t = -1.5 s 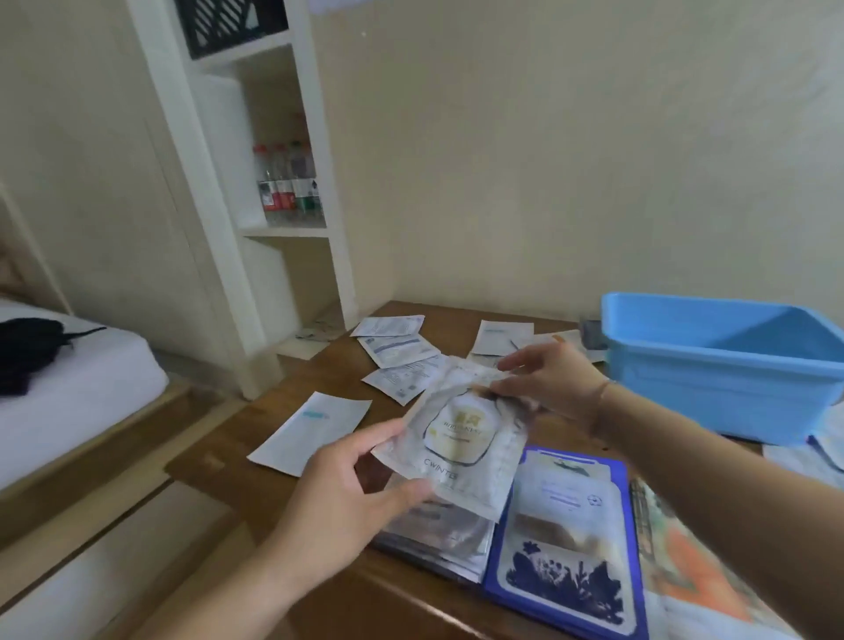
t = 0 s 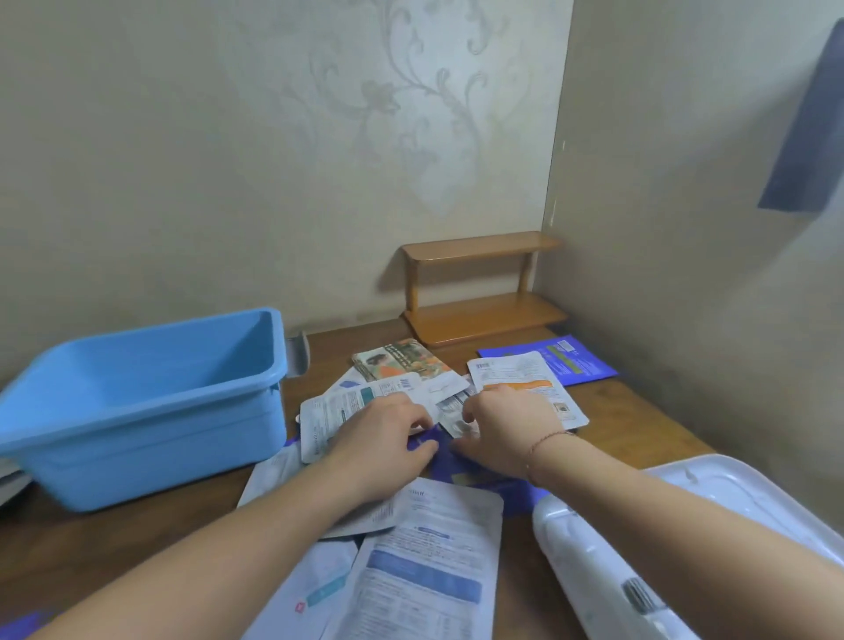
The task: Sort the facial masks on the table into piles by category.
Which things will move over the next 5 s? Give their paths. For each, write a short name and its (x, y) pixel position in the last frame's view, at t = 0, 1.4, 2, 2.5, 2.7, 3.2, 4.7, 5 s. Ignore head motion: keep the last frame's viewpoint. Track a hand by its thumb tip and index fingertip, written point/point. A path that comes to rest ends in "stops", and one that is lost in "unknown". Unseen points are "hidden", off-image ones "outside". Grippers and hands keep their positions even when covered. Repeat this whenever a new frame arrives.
silver mask packet with bottle picture: (455, 413) (418, 446) (444, 438) (428, 405) (410, 417) (348, 492) outside outside
left hand: (438, 436)/(434, 426) (336, 459)/(377, 423) (391, 451)/(403, 397) (395, 366)/(424, 402) (390, 385)/(443, 423) (311, 458)/(347, 450) unknown
right hand: (448, 432)/(467, 415) (482, 479)/(474, 413) (480, 458)/(447, 407) (477, 401)/(489, 417) (415, 486)/(420, 481) (379, 445)/(371, 465) outside outside

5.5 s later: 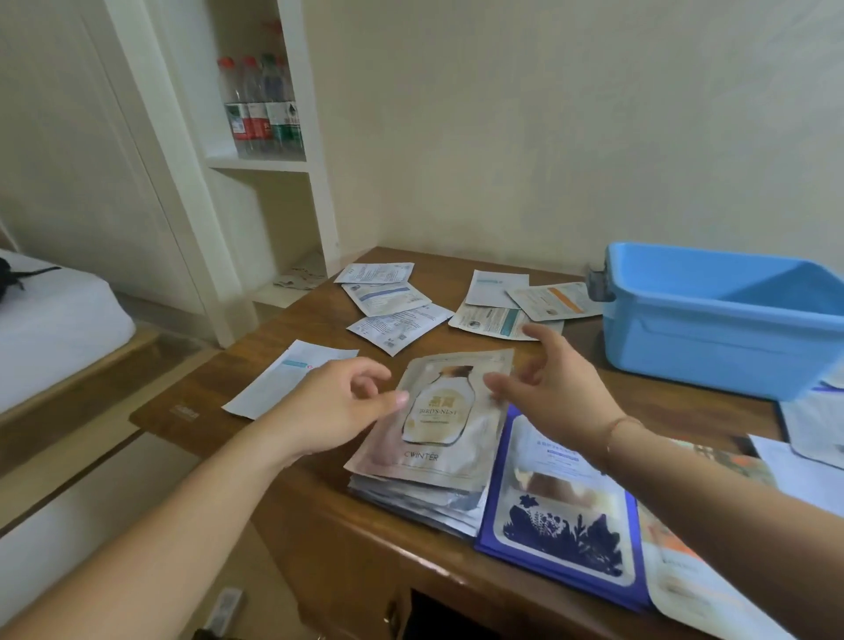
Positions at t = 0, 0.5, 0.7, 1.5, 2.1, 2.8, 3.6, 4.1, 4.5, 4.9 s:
silver mask packet with bottle picture: (438, 414) (439, 421) (441, 419) (425, 409) (422, 407) hidden hidden hidden (417, 398) (417, 398)
left hand: (411, 391)/(399, 371) (436, 393)/(430, 371) (430, 400)/(436, 376) (422, 394)/(432, 371) (431, 397)/(433, 374) outside outside outside outside (798, 420)/(744, 360)
right hand: (480, 371)/(521, 317) (465, 423)/(508, 379) (463, 425)/(506, 387) (454, 418)/(503, 366) (536, 524)/(538, 424) outside outside outside outside (833, 376)/(785, 355)

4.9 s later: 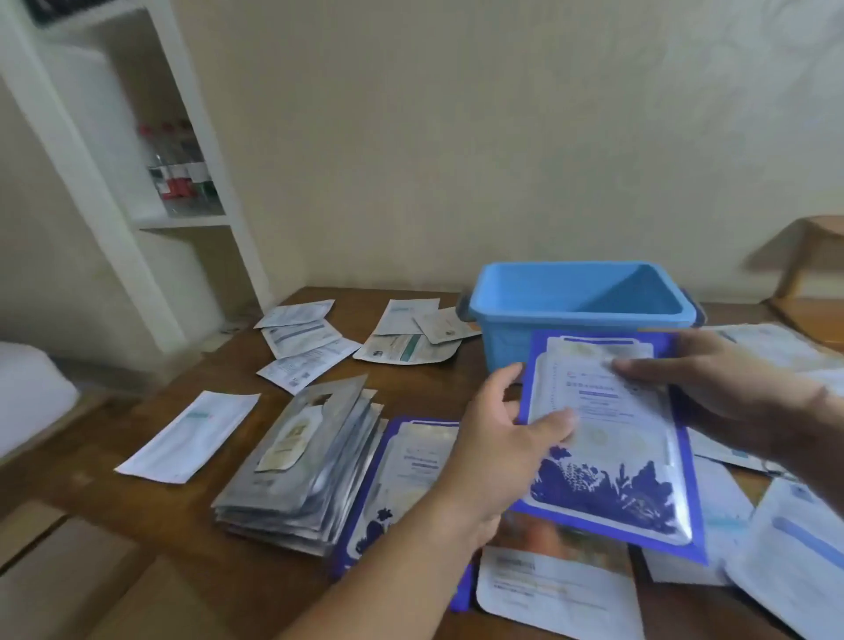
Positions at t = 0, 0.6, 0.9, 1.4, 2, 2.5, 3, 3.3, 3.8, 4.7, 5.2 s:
blue-bordered floral mask packet: (611, 438) (437, 495) (437, 499) (427, 468) hidden hidden hidden hidden hidden hidden hidden
blue-bordered floral mask packet: outside outside outside outside outside outside outside outside outside (435, 492) (423, 500)
left hand: (575, 415)/(544, 366) (414, 620)/(428, 571) (424, 621)/(434, 578) (494, 581)/(497, 555) outside outside outside outside outside (373, 594)/(381, 553) (367, 600)/(368, 581)
right hand: (614, 371)/(592, 355) (440, 429)/(448, 408) (440, 440)/(445, 413) (475, 420)/(483, 408) outside outside outside outside outside (462, 416)/(466, 404) (444, 427)/(451, 419)

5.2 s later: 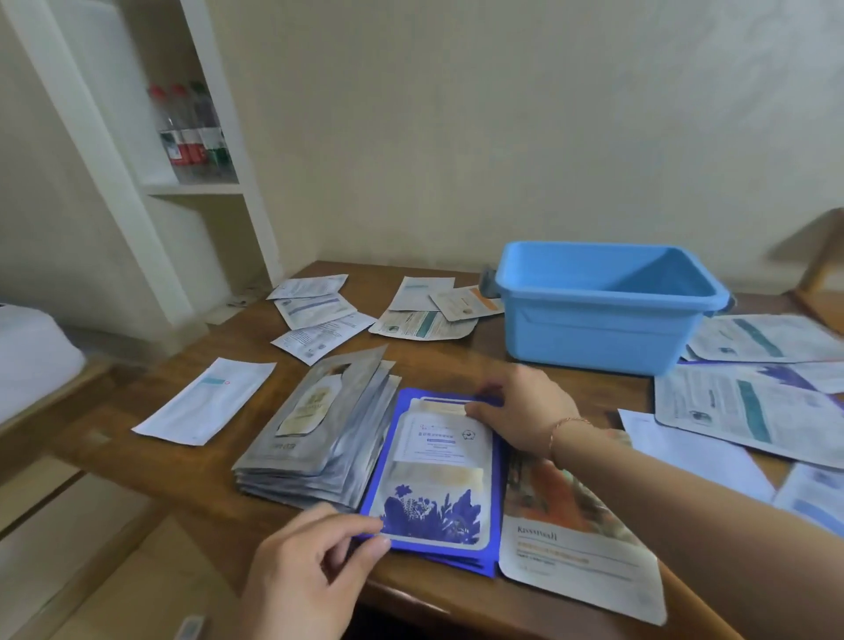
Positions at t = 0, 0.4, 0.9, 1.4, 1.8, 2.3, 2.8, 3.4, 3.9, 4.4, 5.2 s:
blue-bordered floral mask packet: (778, 375) (778, 375) (778, 375) (805, 378) outside outside outside outside (802, 418) (452, 446) (434, 470)
left hand: (389, 563)/(392, 544) (686, 477)/(673, 467) (843, 465)/(816, 395) (839, 467)/(817, 394) (839, 465)/(807, 391) outside outside outside (740, 443)/(729, 373) (429, 527)/(416, 448) (393, 524)/(407, 490)
right hand: (464, 402)/(470, 394) (673, 373)/(674, 375) outside outside outside outside outside outside outside (500, 392)/(496, 361) (480, 408)/(478, 392)

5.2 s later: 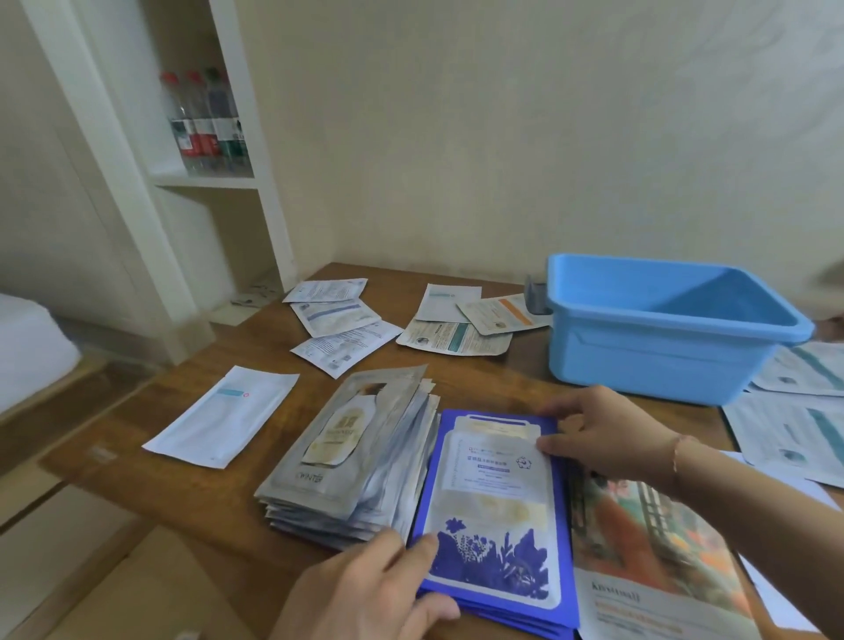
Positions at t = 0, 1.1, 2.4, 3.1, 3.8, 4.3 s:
blue-bordered floral mask packet: (494, 512) (500, 510) (508, 472) stops
green illustrated mask packet: (454, 339) (454, 339) (428, 351) (450, 310) (679, 543) (670, 556)
left hand: (472, 591)/(463, 534) (430, 555)/(431, 596) (406, 311)/(405, 316) (423, 280)/(385, 273) (636, 522)/(614, 406) (623, 496)/(614, 440)
right hand: (533, 438)/(528, 418) (540, 439)/(528, 425) (501, 390)/(481, 371) (498, 341)/(487, 329) (719, 519)/(715, 436) (684, 522)/(687, 445)

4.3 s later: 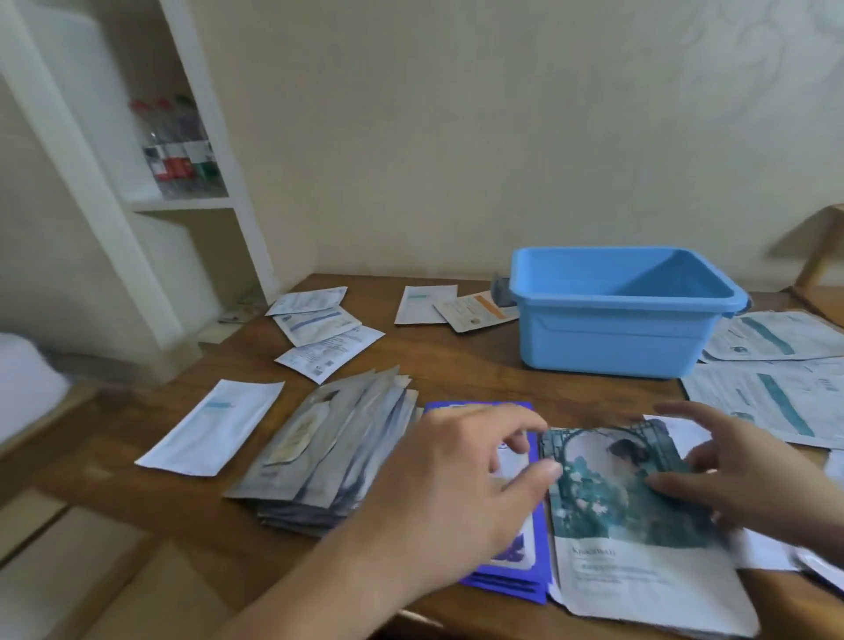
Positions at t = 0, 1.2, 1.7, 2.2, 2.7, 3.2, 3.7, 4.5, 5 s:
silver mask packet with bottle picture: (301, 435) (321, 432) (334, 440) (340, 435) (339, 428) (343, 415) stops
green illustrated mask packet: (636, 517) (627, 484) stops
blue illustrated mask packet: (316, 325) (316, 325) (316, 325) (316, 325) (316, 325) (316, 325) (321, 321) (309, 310) (351, 282)
left hand: (566, 455)/(559, 408) (346, 441)/(337, 397) (345, 411)/(337, 406) (326, 397)/(338, 403) (321, 392)/(334, 400) (300, 360)/(301, 341) (318, 336)/(310, 345) (288, 298)/(277, 276) (326, 283)/(325, 274)
right hand: (642, 483)/(644, 413) (355, 375)/(346, 395) (340, 415)/(341, 423) (364, 444)/(397, 381) (365, 425)/(370, 369) (386, 319)/(408, 279) (358, 319)/(360, 320) (334, 300)/(311, 301) (405, 261)/(387, 273)

